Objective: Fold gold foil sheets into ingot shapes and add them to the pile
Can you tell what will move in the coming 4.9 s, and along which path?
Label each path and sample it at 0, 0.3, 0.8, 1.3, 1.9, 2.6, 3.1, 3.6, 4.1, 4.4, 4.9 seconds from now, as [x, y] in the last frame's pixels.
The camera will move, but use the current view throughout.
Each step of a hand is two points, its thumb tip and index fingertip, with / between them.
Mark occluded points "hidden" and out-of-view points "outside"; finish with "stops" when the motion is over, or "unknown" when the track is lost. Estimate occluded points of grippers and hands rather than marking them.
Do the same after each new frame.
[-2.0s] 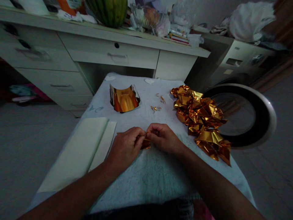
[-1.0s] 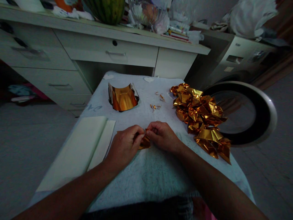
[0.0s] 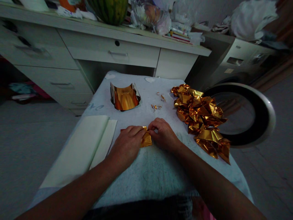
gold foil sheet with white back: [144, 138] [144, 138] [143, 137] [143, 137] [144, 136] [143, 134] [142, 133] [136, 132] stops
thin foil strip: hidden hidden hidden hidden hidden [154, 158] [155, 145] [151, 146] [150, 141] [150, 141] [152, 138]
left hand: [140, 137]/[148, 133] [140, 138]/[148, 132] [140, 138]/[147, 132] [141, 140]/[147, 135] [146, 145]/[147, 138] [145, 145]/[146, 142] [146, 146]/[147, 142] [145, 144]/[145, 146] [145, 142]/[144, 147] [144, 141]/[144, 146] [143, 138]/[144, 140]
right hand: [151, 131]/[149, 132] [151, 132]/[149, 135] [152, 141]/[151, 143] [152, 146]/[151, 148] [154, 157]/[153, 159] [155, 152]/[159, 153] [156, 147]/[153, 146] [152, 149]/[149, 149] [156, 147]/[152, 144] [156, 145]/[153, 146] [159, 143]/[156, 144]

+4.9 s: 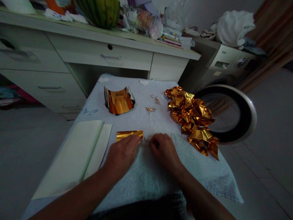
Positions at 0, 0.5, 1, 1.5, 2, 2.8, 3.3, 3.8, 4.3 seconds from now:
gold foil sheet with white back: [130, 135] [129, 135] [130, 135] [135, 137] [139, 140] [139, 141] [138, 142] [137, 143] [137, 145]
thin foil strip: [147, 141] [154, 131] [147, 109] [141, 108] stops
left hand: [139, 141]/[139, 142] [137, 140]/[137, 145] [141, 143]/[139, 147] [136, 143]/[137, 145] [137, 143]/[141, 140] [136, 139]/[140, 131] [136, 138]/[140, 132] [133, 136]/[135, 137] [137, 134]/[137, 137]
right hand: [154, 144]/[151, 146] [161, 134]/[158, 136] [155, 110]/[157, 103] [147, 133]/[142, 129] [144, 137]/[141, 131] [144, 134]/[141, 130] [143, 135]/[141, 134] [144, 135]/[142, 135] [141, 137]/[141, 138]

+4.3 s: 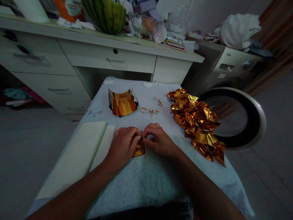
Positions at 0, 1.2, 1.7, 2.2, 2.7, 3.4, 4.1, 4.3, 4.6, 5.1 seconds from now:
gold foil sheet with white back: [140, 147] [141, 137] [140, 140] [139, 139] [140, 136] [140, 138] stops
left hand: [140, 136]/[140, 140] [128, 130]/[130, 127] [130, 131]/[133, 131] [130, 135]/[135, 135] [136, 143]/[135, 148] [133, 143]/[132, 149] [132, 143]/[130, 149] [131, 143]/[129, 148] [131, 143]/[129, 148] [129, 142]/[128, 146]
right hand: [144, 140]/[143, 140] [150, 130]/[151, 123] [148, 147]/[144, 129] [145, 148]/[143, 148] [147, 147]/[145, 145] [150, 142]/[151, 144] stops

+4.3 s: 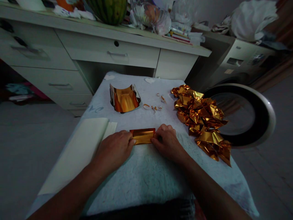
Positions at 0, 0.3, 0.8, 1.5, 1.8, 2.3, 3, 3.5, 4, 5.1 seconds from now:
left hand: [133, 140]/[131, 145] [133, 140]/[131, 145] [132, 139]/[130, 143] [132, 140]/[130, 143] [132, 139]/[129, 143] [133, 139]/[130, 143] [133, 139]/[130, 142] [131, 140]/[133, 140] [134, 151]/[141, 148] [122, 156]/[134, 145]
right hand: [153, 139]/[155, 142] [153, 139]/[155, 142] [153, 139]/[155, 141] [153, 139]/[156, 141] [153, 139]/[155, 141] [153, 138]/[156, 141] [153, 139]/[156, 142] [154, 137]/[157, 140] [157, 137]/[155, 136] [136, 141]/[143, 136]

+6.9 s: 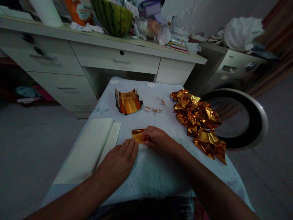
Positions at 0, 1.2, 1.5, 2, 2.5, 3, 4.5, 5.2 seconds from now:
gold foil sheet with white back: [139, 136] [143, 130] [143, 129] [144, 125] [144, 126] [144, 125] [144, 130] [136, 120]
left hand: [125, 155]/[137, 145] [135, 133]/[137, 136] [133, 131]/[138, 130] [136, 133]/[138, 124] [136, 130]/[138, 123] [134, 129]/[137, 121] [133, 127]/[131, 123] [142, 131]/[140, 125]
right hand: [145, 143]/[144, 142] [152, 135]/[150, 132] [148, 138]/[148, 133] [149, 135]/[150, 132] [148, 135]/[148, 129] [149, 133]/[150, 123] [150, 130]/[151, 127] [147, 140]/[140, 126]

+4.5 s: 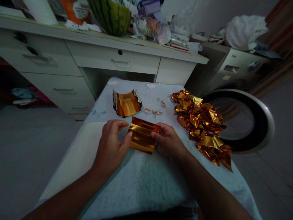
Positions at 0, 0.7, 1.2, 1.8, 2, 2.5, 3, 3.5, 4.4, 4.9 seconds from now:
gold foil sheet with white back: [143, 135] [135, 123] [141, 132] [144, 142] [146, 142] [148, 144] [143, 139] stops
left hand: [131, 132]/[129, 127] [141, 136]/[139, 129] [137, 132]/[138, 124] [134, 141]/[136, 136] [138, 143]/[147, 141] [146, 161]/[148, 140] [142, 152]/[145, 147] [136, 141]/[138, 140] [136, 143]/[141, 141] [136, 144]/[141, 143]
right hand: [150, 135]/[151, 132] [146, 147]/[139, 131] [154, 129]/[156, 132] [153, 136]/[153, 135] [153, 137]/[152, 131] [162, 147]/[152, 139] [156, 148]/[152, 147] [151, 139]/[153, 140] [151, 138]/[153, 134] [151, 138]/[153, 137]

